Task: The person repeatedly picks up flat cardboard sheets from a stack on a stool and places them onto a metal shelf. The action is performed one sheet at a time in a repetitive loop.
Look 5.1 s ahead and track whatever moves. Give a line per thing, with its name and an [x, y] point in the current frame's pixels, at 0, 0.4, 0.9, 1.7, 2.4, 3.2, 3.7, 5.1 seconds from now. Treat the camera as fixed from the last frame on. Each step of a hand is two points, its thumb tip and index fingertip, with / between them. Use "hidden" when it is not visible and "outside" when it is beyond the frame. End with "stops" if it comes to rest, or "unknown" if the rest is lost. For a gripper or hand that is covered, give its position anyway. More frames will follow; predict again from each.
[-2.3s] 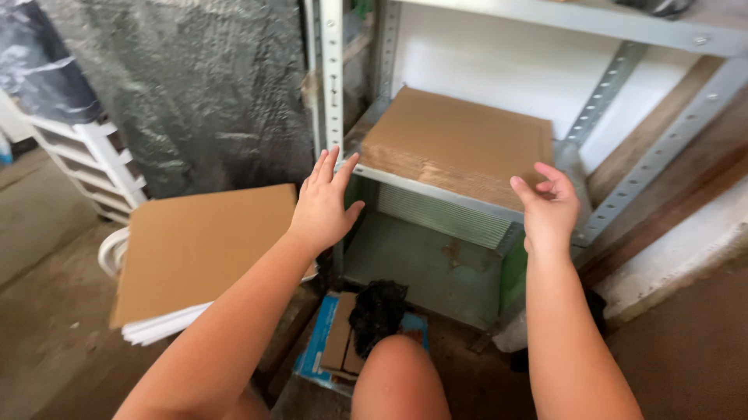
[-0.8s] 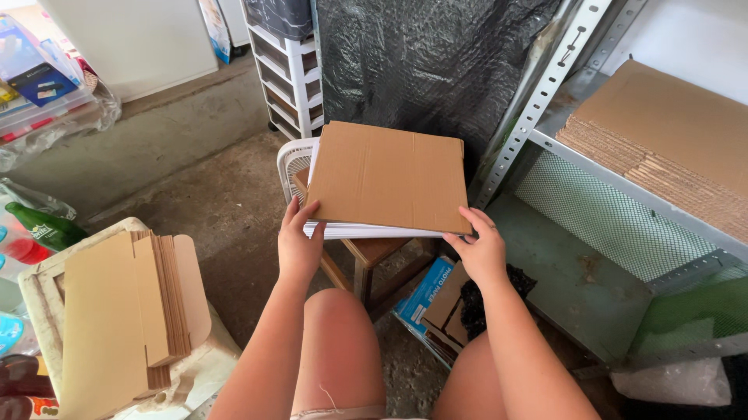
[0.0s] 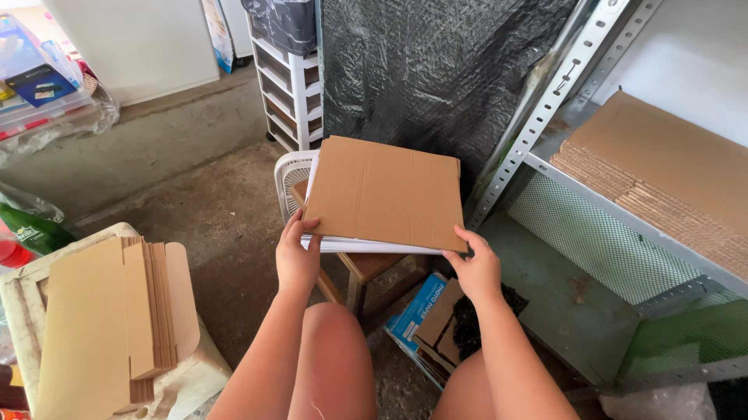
flat brown cardboard sheet: [386, 192] [386, 192] [386, 191] [387, 192] [389, 203] [393, 233] [393, 236] [510, 259]
left hand: [319, 237]/[316, 223] [322, 238]/[316, 222] [334, 240]/[316, 221] [328, 237]/[316, 220] [325, 250]/[314, 236] [312, 264]/[302, 242] [318, 274]/[307, 246] [409, 289]/[393, 246]
right hand: [445, 252]/[457, 228] [445, 251]/[457, 229] [445, 252]/[457, 230] [443, 251]/[457, 230] [444, 265]/[460, 239] [478, 288]/[499, 261] [481, 290]/[484, 266] [608, 374]/[619, 341]

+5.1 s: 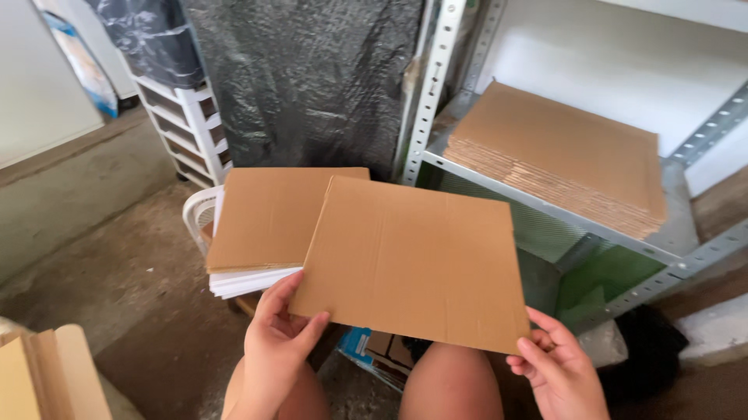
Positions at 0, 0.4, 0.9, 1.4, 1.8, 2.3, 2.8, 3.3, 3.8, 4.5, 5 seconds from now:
flat brown cardboard sheet: [415, 261] [505, 222] [572, 152] [575, 122] [557, 132] [553, 135] [556, 134] [557, 136] [554, 137] [556, 138] [552, 149]
left hand: [322, 316]/[300, 275] [410, 267]/[391, 224] [487, 172]/[481, 149] [489, 139]/[485, 124] [485, 143]/[482, 133] [477, 150]/[478, 139] [474, 150]/[477, 142] [473, 149]/[478, 142] [474, 155]/[478, 142] [468, 163]/[480, 140] [467, 175]/[479, 134]
right hand: [524, 344]/[528, 310] [628, 332]/[632, 299] [684, 242]/[691, 222] [651, 189]/[671, 182] [629, 184]/[646, 180] [627, 188]/[640, 185] [624, 196]/[644, 189] [621, 202]/[641, 191] [614, 201]/[628, 192] [617, 203]/[631, 193] [622, 206]/[640, 192]

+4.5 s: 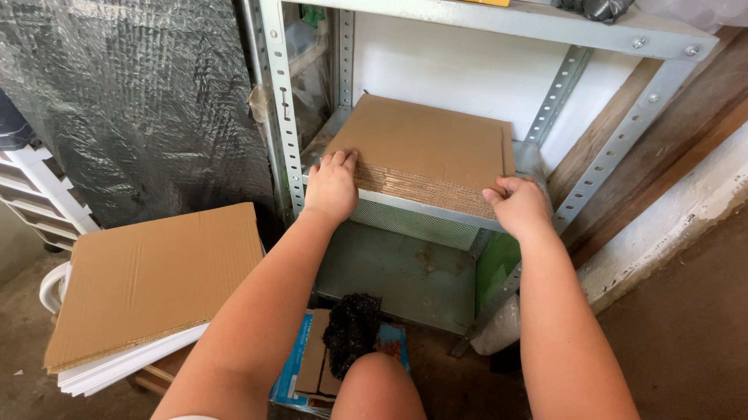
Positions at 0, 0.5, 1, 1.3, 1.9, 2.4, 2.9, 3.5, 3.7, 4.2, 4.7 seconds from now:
flat brown cardboard sheet: [154, 280] [154, 280] [154, 280] [154, 280] [137, 289] [138, 291] [134, 292] [138, 290] [140, 290] [140, 292] [124, 306]
left hand: [347, 182]/[354, 156] [344, 194]/[346, 152] [168, 291]/[152, 269] [103, 358]/[79, 338] [101, 372]/[71, 348] [87, 379]/[69, 360] [89, 376]/[65, 361] [85, 376]/[69, 360] [86, 376]/[69, 361] [83, 376]/[66, 367] [62, 412]/[41, 390]
right hand: [486, 195]/[497, 184] [487, 199]/[501, 182] [411, 219]/[416, 207] [335, 257]/[337, 244] [249, 311]/[253, 274] [247, 309]/[254, 281] [244, 309]/[252, 282] [250, 307]/[251, 283] [250, 308]/[253, 285] [251, 309]/[257, 291] [260, 307]/[269, 298]

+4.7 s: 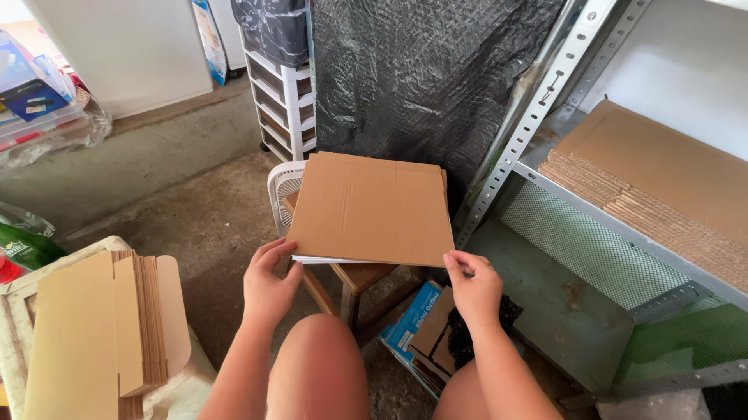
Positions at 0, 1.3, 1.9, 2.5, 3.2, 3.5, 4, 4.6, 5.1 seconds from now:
flat brown cardboard sheet: [370, 211] [372, 235] [372, 234] [424, 247] [613, 271] [684, 241] [703, 190] [702, 168] [687, 165]
left hand: [301, 267]/[294, 245] [295, 275]/[286, 251] [295, 273]/[288, 252] [330, 283]/[321, 262] [475, 299]/[461, 245] [540, 256]/[539, 215] [576, 195]/[573, 171] [587, 168]/[584, 149] [583, 161]/[580, 145]
right hand: [444, 259]/[452, 255] [453, 285]/[458, 264] [452, 285]/[457, 265] [523, 324]/[526, 298] outside outside outside outside outside

